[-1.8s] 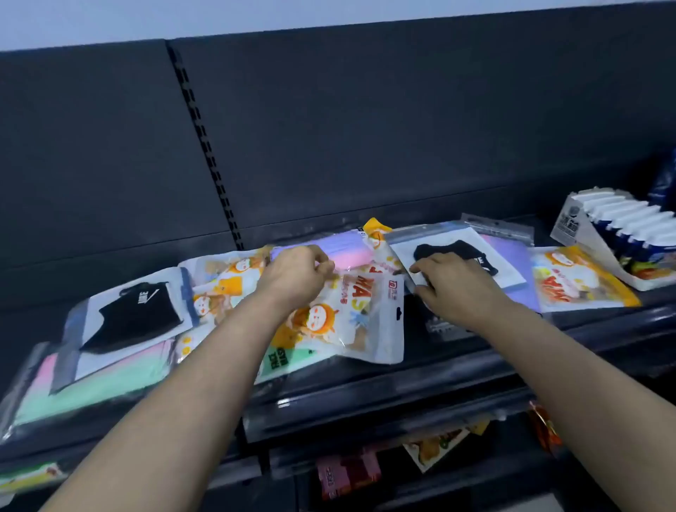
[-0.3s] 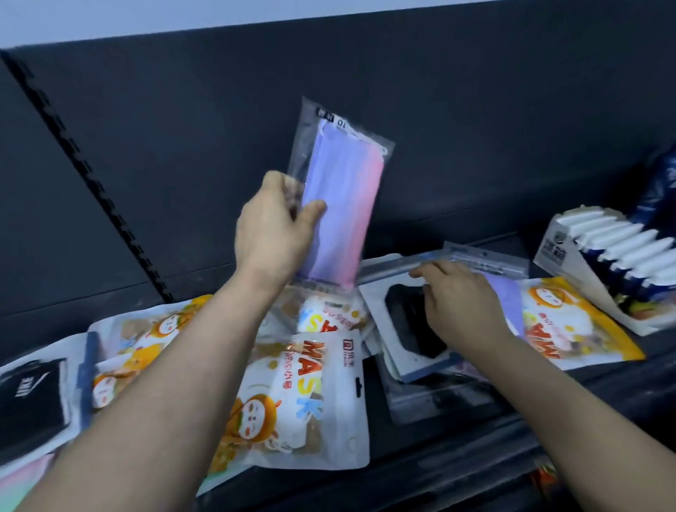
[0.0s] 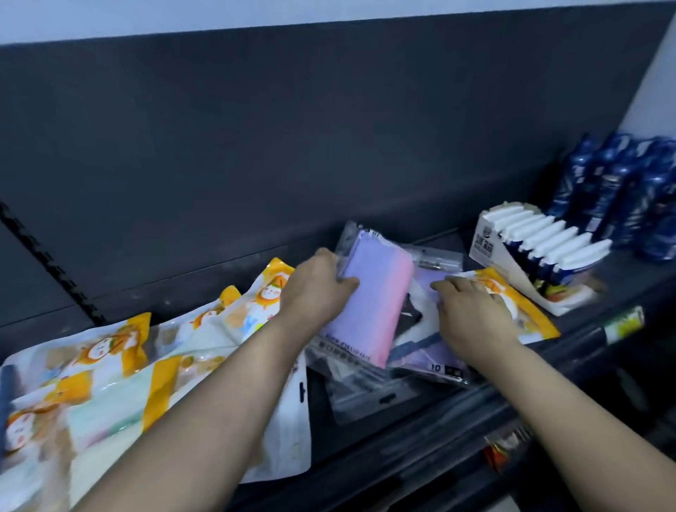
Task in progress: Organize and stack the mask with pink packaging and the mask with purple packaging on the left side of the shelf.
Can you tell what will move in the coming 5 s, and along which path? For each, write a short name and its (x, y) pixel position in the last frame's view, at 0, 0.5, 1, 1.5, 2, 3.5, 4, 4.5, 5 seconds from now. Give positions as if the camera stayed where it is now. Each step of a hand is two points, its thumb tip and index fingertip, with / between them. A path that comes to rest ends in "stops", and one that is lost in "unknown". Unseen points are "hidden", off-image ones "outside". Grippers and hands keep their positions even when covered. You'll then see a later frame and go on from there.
purple-pink mask pack: (368, 301) (348, 305) (365, 317) (355, 317) (330, 304) hidden outside outside hidden
purple-pink mask pack: (428, 311) (428, 311) (428, 311) (477, 278) (435, 259) outside outside outside outside
left hand: (351, 276)/(334, 267) (329, 277)/(314, 261) (345, 293)/(331, 275) (333, 299)/(316, 283) (308, 287)/(286, 284) unknown
right hand: (446, 304)/(434, 283) (436, 303)/(455, 303) (431, 295)/(459, 285) (478, 250)/(493, 246) (427, 219)/(432, 219) outside outside outside outside

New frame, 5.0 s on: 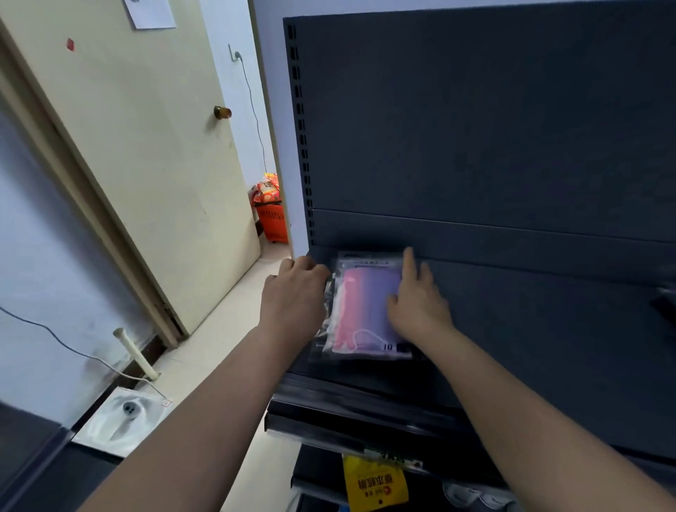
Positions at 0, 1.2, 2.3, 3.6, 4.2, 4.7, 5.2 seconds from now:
green-pink mask pack: outside outside (627, 335) (544, 314) (531, 308) (419, 299) (346, 294)
pink-blue mask pack: hidden hidden hidden outside outside (556, 324) (420, 285)
left hand: (312, 289)/(324, 270) outside outside (663, 304)/(632, 291) (648, 317)/(616, 292) (495, 323)/(473, 289) (355, 305)/(335, 273)
right hand: (397, 293)/(408, 252) outside outside outside outside (647, 348)/(642, 291) (466, 296)/(472, 256)

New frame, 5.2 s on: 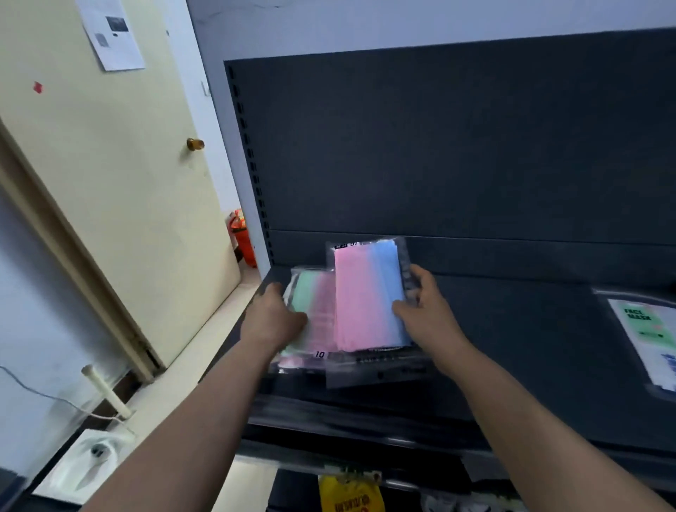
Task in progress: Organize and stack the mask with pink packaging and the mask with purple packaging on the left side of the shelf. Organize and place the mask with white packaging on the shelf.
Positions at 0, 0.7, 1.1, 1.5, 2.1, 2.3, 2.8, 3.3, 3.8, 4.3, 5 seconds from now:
pink-blue mask pack: (368, 296) (318, 302) (308, 295) stops
white mask pack with green label and blue print: (650, 338) (650, 338) (650, 338) (650, 338) (616, 339) (531, 332) (464, 324) stops
left hand: (302, 318)/(285, 289) (276, 266)/(286, 256) (413, 279)/(420, 270) (606, 336)/(610, 327) (662, 365)/(641, 351) (576, 353)/(550, 334) (592, 323)/(584, 311) outside outside outside outside
right hand: (400, 302)/(406, 264) (341, 302)/(339, 291) (477, 336)/(471, 301) outside outside (665, 377)/(625, 340) (669, 367)/(632, 332) outside outside outside outside

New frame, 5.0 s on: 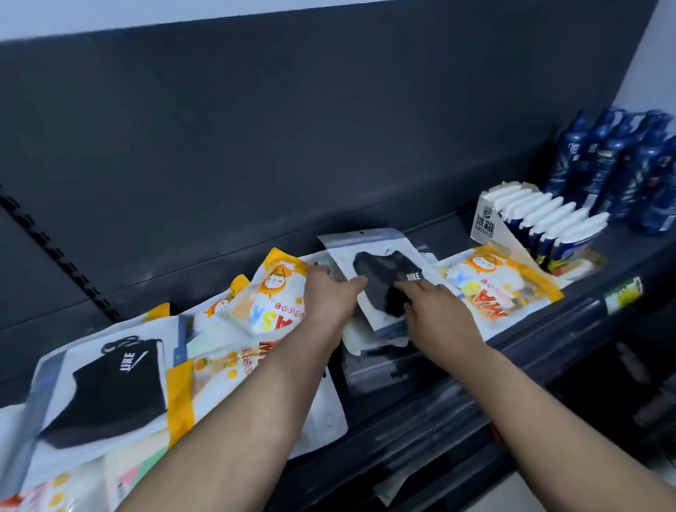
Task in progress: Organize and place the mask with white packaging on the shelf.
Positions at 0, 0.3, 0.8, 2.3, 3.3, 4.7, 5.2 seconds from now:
black mask in white pack: (382, 277) (316, 262) outside outside outside stops
black mask in white pack: (106, 393) (106, 393) (141, 384) outside hidden hidden hidden
pastel white mask pack with green label: hidden hidden hidden (87, 421) (155, 381) outside outside
cream mask pack with green label: (132, 470) (132, 470) (132, 470) (132, 470) (132, 470) (24, 440) outside
yellow-white cartoon mask pack: (227, 385) (227, 385) (227, 385) (227, 385) (265, 417) (307, 395) (307, 395)
left hand: (372, 278)/(348, 276) (287, 275)/(276, 274) outside outside (164, 392)/(150, 356) outside outside
right hand: (411, 302)/(396, 276) (381, 300)/(359, 284) (147, 387)/(150, 351) outside (184, 422)/(204, 384) (37, 386)/(62, 356) outside

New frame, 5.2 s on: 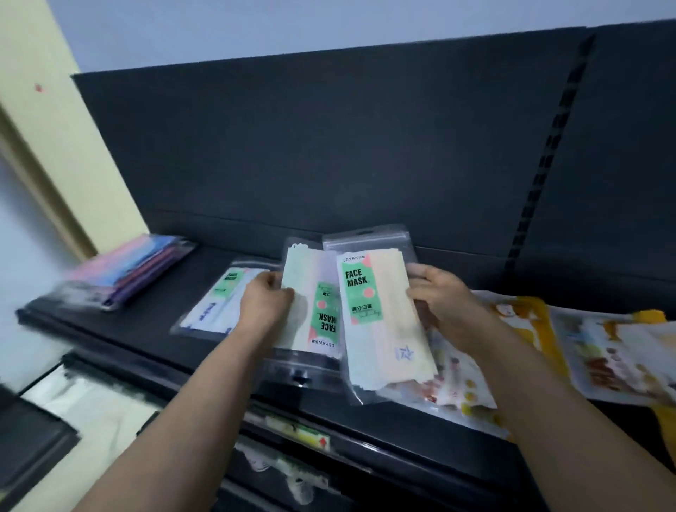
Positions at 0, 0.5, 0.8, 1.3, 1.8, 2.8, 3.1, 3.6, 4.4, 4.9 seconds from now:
pastel white mask pack with green label: (312, 301) (220, 291) (215, 294) hidden hidden hidden hidden hidden hidden hidden
cream mask pack with green label: (382, 317) (291, 300) (273, 308) (229, 299) (224, 286) stops
left hand: (285, 293)/(291, 284) (204, 279)/(205, 271) (201, 280)/(199, 267) (171, 269)/(182, 261) (242, 274)/(255, 268) outside outside outside outside outside
right hand: (410, 298)/(397, 272) (310, 286)/(313, 268) (285, 293)/(295, 275) (234, 289)/(239, 260) (288, 305)/(282, 284) outside outside outside outside outside

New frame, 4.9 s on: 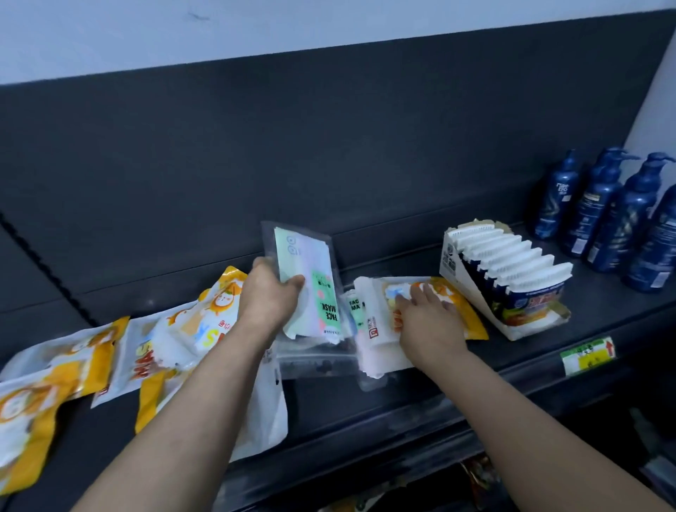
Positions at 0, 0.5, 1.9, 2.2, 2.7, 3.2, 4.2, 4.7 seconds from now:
pastel white mask pack with green label: (308, 285) (277, 279) (88, 372) outside outside outside hidden hidden
pastel striped mask pack with green label: (361, 327) (371, 353) (177, 364) outside outside outside outside outside
yellow-white cartoon mask pack: (417, 317) (344, 314) (295, 318) hidden hidden hidden hidden hidden
left hand: (301, 274)/(286, 266) (265, 269)/(246, 263) (37, 395)/(6, 365) outside outside outside outside outside
right hand: (407, 323)/(398, 292) (385, 325)/(369, 296) (219, 342)/(204, 299) outside outside outside outside outside

